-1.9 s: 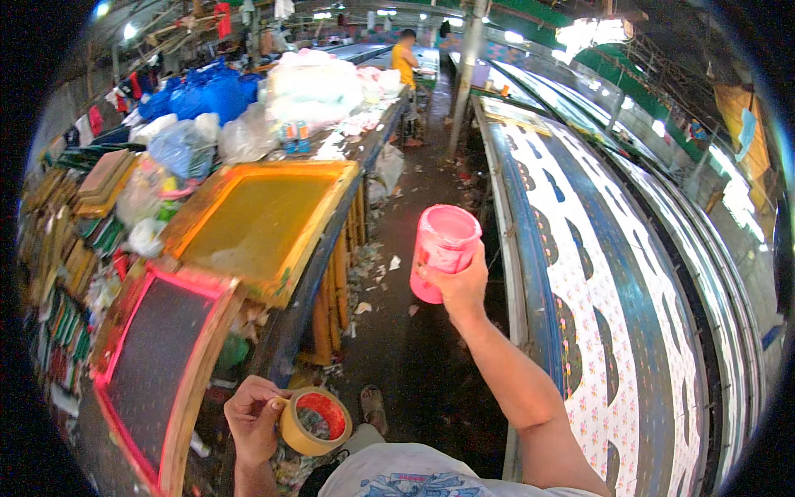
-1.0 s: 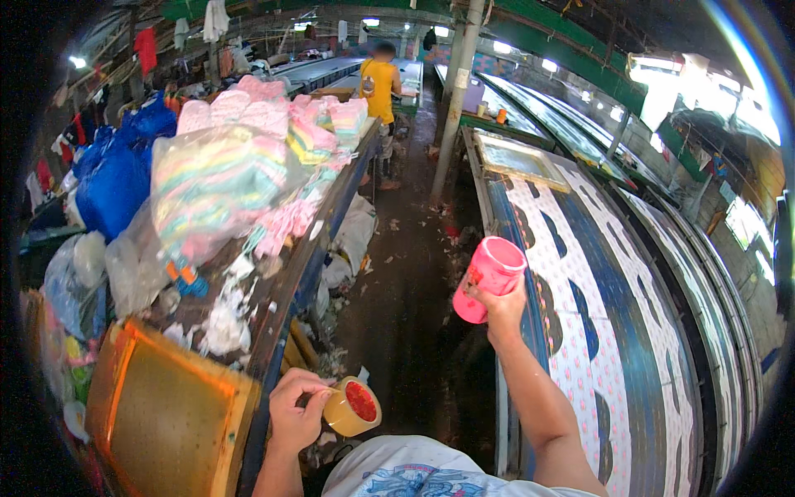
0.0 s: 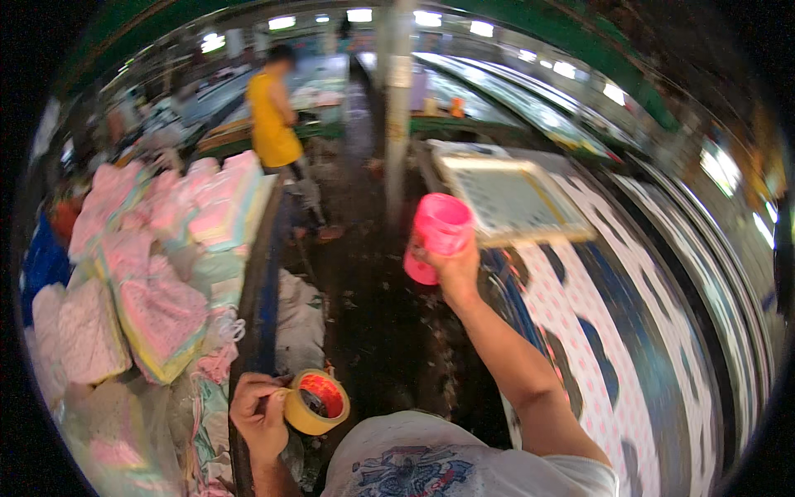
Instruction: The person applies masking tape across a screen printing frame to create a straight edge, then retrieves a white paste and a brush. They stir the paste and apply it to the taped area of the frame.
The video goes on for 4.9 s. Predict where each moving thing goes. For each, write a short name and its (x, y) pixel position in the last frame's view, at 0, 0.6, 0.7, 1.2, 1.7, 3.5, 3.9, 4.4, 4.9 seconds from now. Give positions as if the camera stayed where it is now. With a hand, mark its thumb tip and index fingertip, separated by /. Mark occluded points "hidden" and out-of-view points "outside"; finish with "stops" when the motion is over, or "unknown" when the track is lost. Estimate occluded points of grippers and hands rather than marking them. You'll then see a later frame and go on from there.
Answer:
pink plastic jar: (437, 237) (360, 160) (356, 155) (359, 142) (423, 131) (515, 148) stops
roll of tan tape: (316, 401) (287, 262) (283, 243) (282, 213) (325, 174) (410, 122) (405, 136) (419, 158) (436, 195)
left hand: (280, 392)/(277, 393) (264, 257)/(261, 262) (262, 240)/(260, 245) (264, 211)/(262, 214) (311, 164)/(307, 170) (405, 116)/(404, 115) (408, 129)/(407, 130) (426, 160)/(427, 161) (445, 192)/(445, 193)
right hand: (413, 253)/(445, 221) (349, 167)/(367, 149) (345, 161)/(361, 144) (348, 147)/(365, 132) (409, 131)/(430, 123) (504, 151)/(512, 149) (441, 165)/(444, 162) (409, 154)/(425, 149) (426, 196)/(440, 190)

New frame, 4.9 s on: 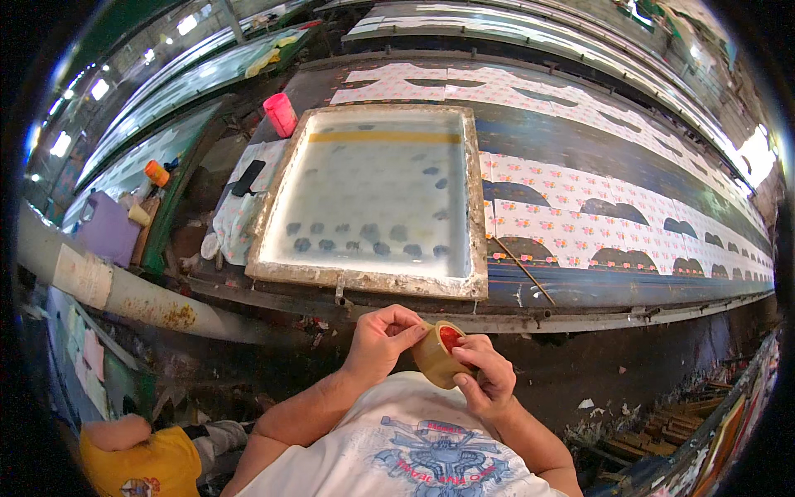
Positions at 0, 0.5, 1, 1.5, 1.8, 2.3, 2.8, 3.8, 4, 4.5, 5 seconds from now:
roll of tan tape: (443, 354) (432, 322) (460, 303) (581, 369) (629, 387) (671, 447) (692, 477) (680, 496) (700, 479) hidden hidden
left hand: (422, 328)/(421, 327) (417, 295)/(416, 296) (448, 291)/(443, 285) (556, 325)/(564, 304) (501, 270)/(511, 268) (517, 249)/(517, 245) (702, 267)/(709, 269) (674, 478)/(672, 483) (710, 444)/(711, 445) unknown
right hand: (451, 377)/(454, 352) (436, 354)/(440, 322) (443, 345)/(456, 319) (557, 395)/(572, 385) (620, 411)/(633, 407) (663, 449)/(669, 451) (677, 478)/(680, 482) outside unknown

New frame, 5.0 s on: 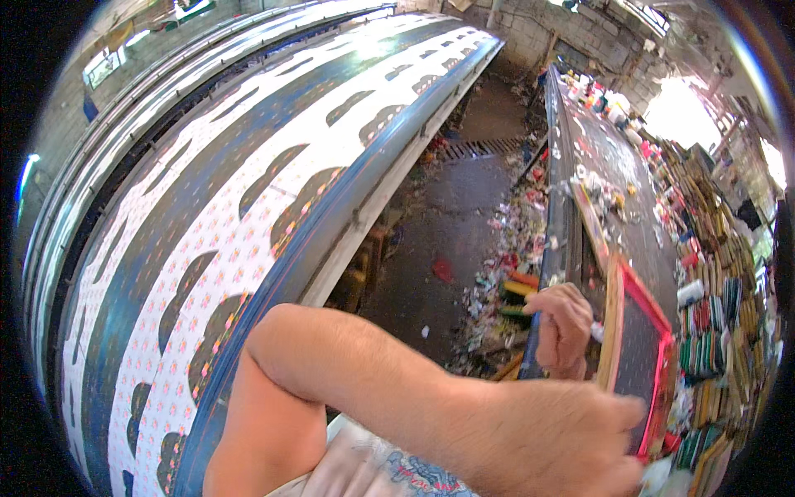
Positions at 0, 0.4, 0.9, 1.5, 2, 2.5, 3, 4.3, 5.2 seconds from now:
left hand: outside/(557, 482) (457, 166)/(453, 160) (489, 101)/(489, 96) (414, 66)/(412, 67) (374, 80)/(371, 73) (376, 81)/(371, 78) (414, 66)/(411, 58) (516, 46)/(516, 44) (535, 46)/(534, 44)
right hand: (544, 306)/(534, 298) (537, 166)/(540, 164) (536, 113)/(536, 110) (526, 94)/(527, 93) (510, 85)/(511, 84) (504, 80)/(505, 80) (523, 78)/(522, 76) (532, 68)/(532, 68) (543, 61)/(544, 61)

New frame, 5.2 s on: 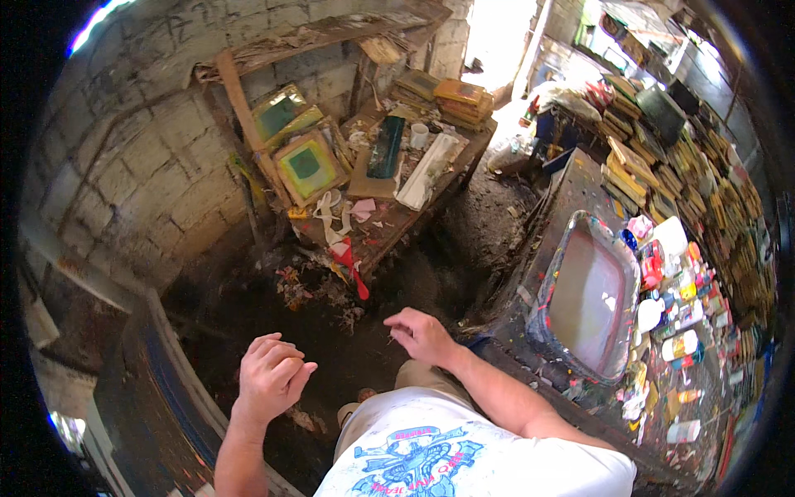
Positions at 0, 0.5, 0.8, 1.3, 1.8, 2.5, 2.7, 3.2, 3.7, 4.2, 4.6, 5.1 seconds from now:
long white paint-stained squeegee: (430, 170) (430, 170) (426, 170) (428, 176) (445, 158) (368, 165) (393, 190) (520, 389) (576, 456) (629, 457) (672, 487) (680, 496)
left hand: (314, 365)/(299, 369) (286, 283)/(282, 280) (275, 242)/(272, 242) (288, 215)/(286, 216) (265, 216)/(266, 215) (379, 206)/(385, 195) (403, 250)/(412, 235) (506, 419)/(533, 396) (565, 470)/(580, 457) (610, 483)/(612, 474) outside outside
right hand: (395, 334)/(391, 324) (416, 202)/(418, 200) (426, 192)/(431, 194) (427, 194)/(433, 198) (441, 179)/(446, 183) (385, 241)/(385, 225) (388, 310)/(387, 300) outside outside outside outside outside

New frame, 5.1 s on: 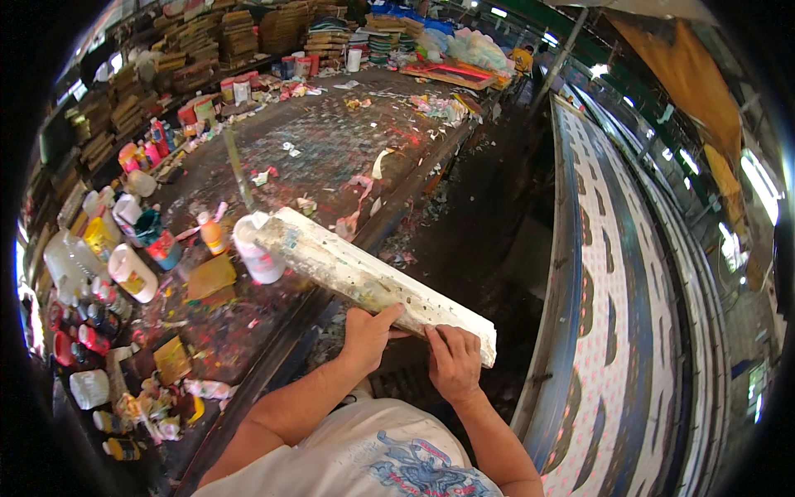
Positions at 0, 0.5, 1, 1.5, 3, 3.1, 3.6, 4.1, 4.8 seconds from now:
long white paint-stained squeegee: (373, 286) (408, 148) (386, 150) stops
white paste jar with red label: (258, 250) (258, 250) (258, 250) (258, 250) (329, 227) stops
greenish stirring stick: (238, 171) (238, 171) (238, 171) (238, 171) (337, 168) stops
left hand: (401, 305)/(402, 296) (426, 218)/(427, 213) (352, 239)/(357, 243) (281, 276)/(233, 287) (346, 250)/(309, 227) stops
right hand: (437, 349)/(431, 328) (467, 208)/(466, 190) (408, 160)/(403, 154) (417, 152)/(410, 141) (351, 129)/(337, 152) (347, 131)/(335, 156) (352, 128)/(332, 151) (349, 126)/(336, 150) (358, 132)/(340, 156)

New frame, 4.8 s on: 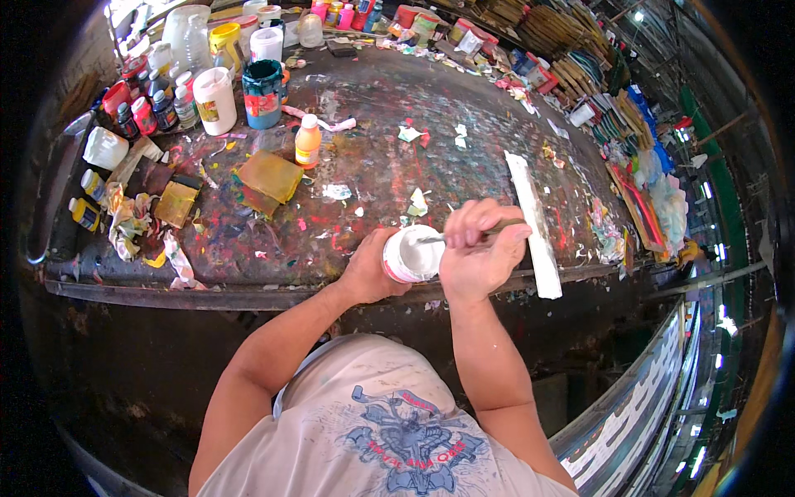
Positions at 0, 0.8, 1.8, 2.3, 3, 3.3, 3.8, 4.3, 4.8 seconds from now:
long white paint-stained squeegee: (534, 224) (534, 224) (534, 224) (534, 224) (528, 224) (514, 225) (552, 209) (567, 226) (571, 235)
white paste jar with red label: (412, 255) (414, 254) (414, 250) (406, 253) (402, 201) (398, 201) (412, 201) stops
greenish stirring stick: (472, 232) (480, 225) (480, 213) (500, 221) (407, 136) (368, 130) (471, 132) stops
small white scrap of tape: hidden hidden hidden hidden hidden hidden (531, 153) (548, 170) (541, 177)
left hand: (407, 285)/(400, 230) (406, 283)/(399, 230) (406, 280)/(401, 226) (403, 280)/(394, 225) (409, 227)/(383, 192) (395, 230)/(370, 198) (487, 229)/(485, 224) (549, 174)/(546, 173) (535, 150)/(537, 135)
right hand: (534, 226)/(488, 223) (537, 219)/(488, 222) (538, 213)/(485, 217) (539, 225)/(497, 209) (548, 243)/(549, 238) (532, 237)/(529, 230) (568, 237)/(549, 228) (587, 262)/(558, 252) (588, 272)/(563, 261)

